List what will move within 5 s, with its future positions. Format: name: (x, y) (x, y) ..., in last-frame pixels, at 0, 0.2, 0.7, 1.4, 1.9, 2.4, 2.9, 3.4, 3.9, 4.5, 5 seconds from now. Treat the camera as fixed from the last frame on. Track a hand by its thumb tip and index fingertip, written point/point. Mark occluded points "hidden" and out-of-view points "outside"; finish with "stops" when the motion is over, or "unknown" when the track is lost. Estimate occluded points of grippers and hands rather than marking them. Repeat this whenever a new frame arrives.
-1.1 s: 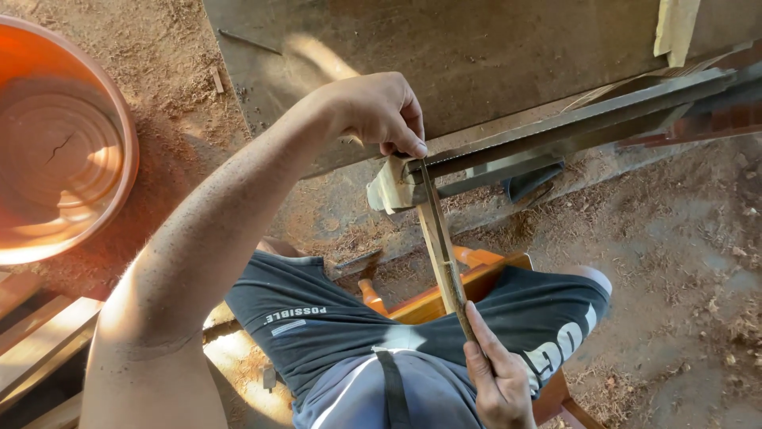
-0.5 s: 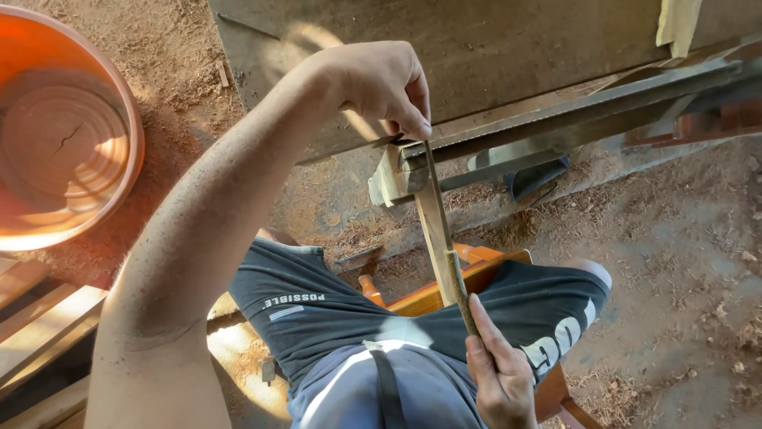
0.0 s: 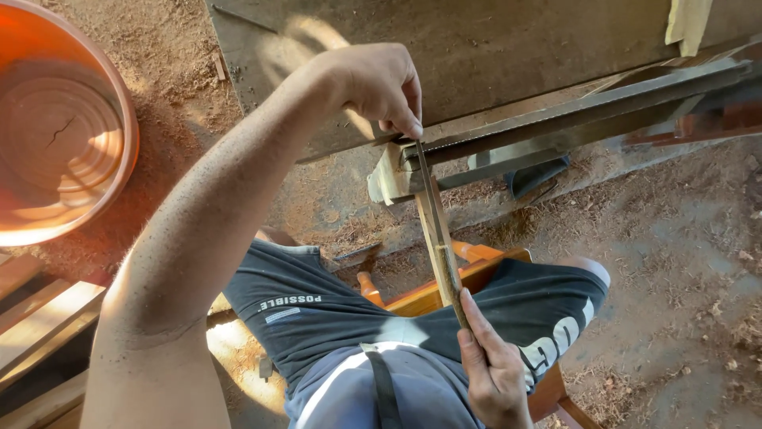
metal file with wooden handle: (442, 245) (435, 222) (441, 216) (439, 252) (431, 209) (438, 215) (440, 255) (426, 185) (437, 244) (424, 194) (481, 258)
left hand: (417, 133)/(414, 129) (410, 108)/(406, 104) (414, 91)/(406, 88) (418, 139)/(412, 133) (405, 92)/(401, 84) (415, 86)/(409, 80) (420, 140)/(415, 137) (405, 65)/(400, 63) (416, 129)/(414, 124) (403, 77)/(395, 71) (396, 165)/(388, 146)
right hand: (466, 334)/(469, 292) (457, 311)/(461, 269) (458, 308)/(463, 264) (465, 345)/(468, 303) (452, 300)/(458, 258) (459, 310)/(463, 264) (466, 348)/(468, 305) (447, 279)/(454, 237) (465, 339)/(470, 297) (445, 288)/(450, 246) (489, 348)/(496, 310)

